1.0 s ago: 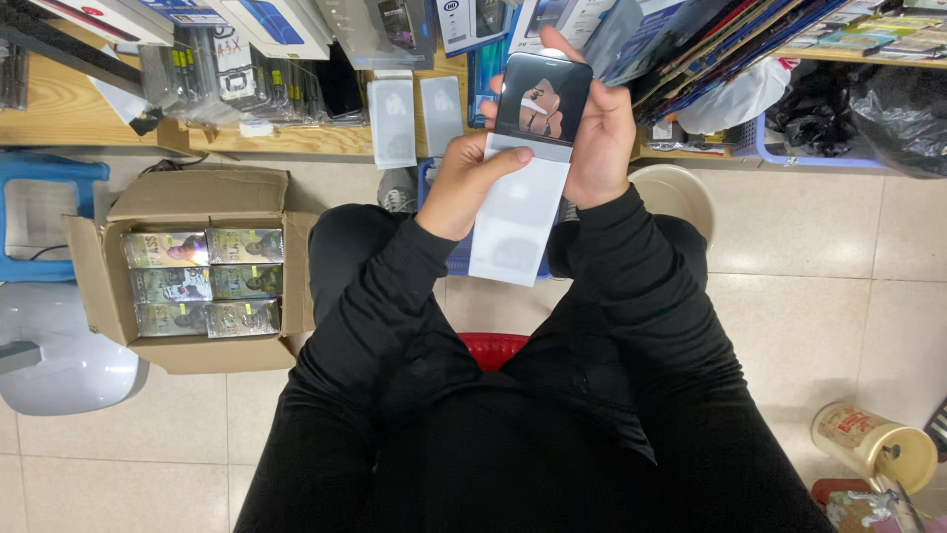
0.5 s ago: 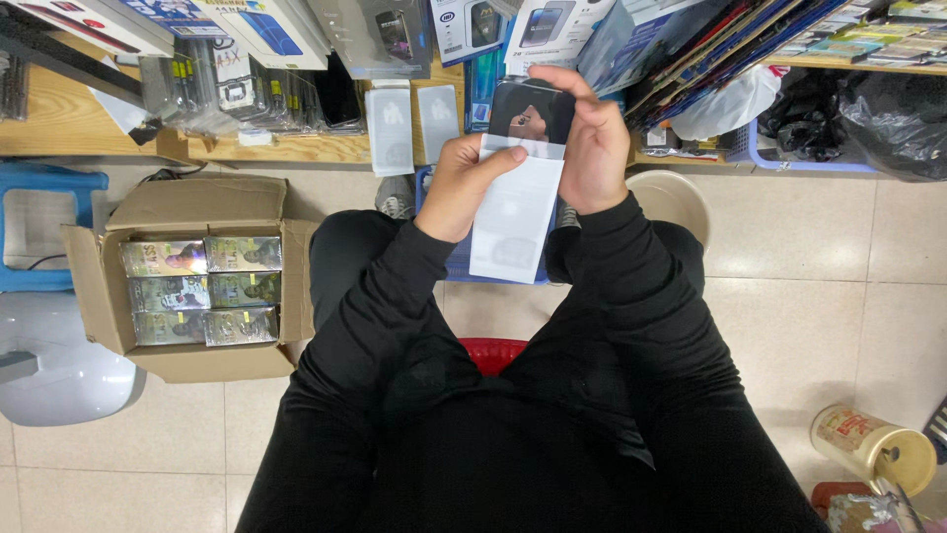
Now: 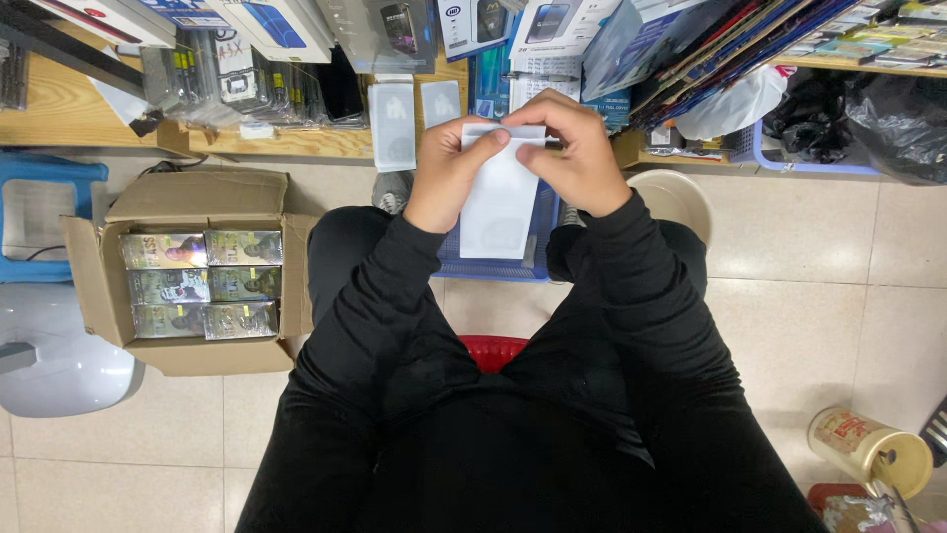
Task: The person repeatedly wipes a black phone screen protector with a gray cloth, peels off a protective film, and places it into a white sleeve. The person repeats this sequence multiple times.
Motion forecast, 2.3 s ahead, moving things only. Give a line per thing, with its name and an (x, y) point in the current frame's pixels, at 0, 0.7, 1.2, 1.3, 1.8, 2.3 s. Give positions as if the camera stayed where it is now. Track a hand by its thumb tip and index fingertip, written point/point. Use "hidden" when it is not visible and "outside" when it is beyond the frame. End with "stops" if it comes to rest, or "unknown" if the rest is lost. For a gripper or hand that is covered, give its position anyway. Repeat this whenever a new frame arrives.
white paper sleeve: (499, 192) (503, 171) (499, 103) (504, 101) stops
left hand: (508, 140)/(511, 141) (513, 151)/(504, 138) (467, 110)/(439, 82) (485, 114)/(440, 87) (502, 124)/(438, 92) (495, 117)/(445, 107)
right hand: (524, 153)/(506, 127) (518, 141)/(519, 117) (524, 120)/(542, 117) (523, 117)/(551, 111) (517, 118)/(590, 65) (523, 114)/(611, 55)

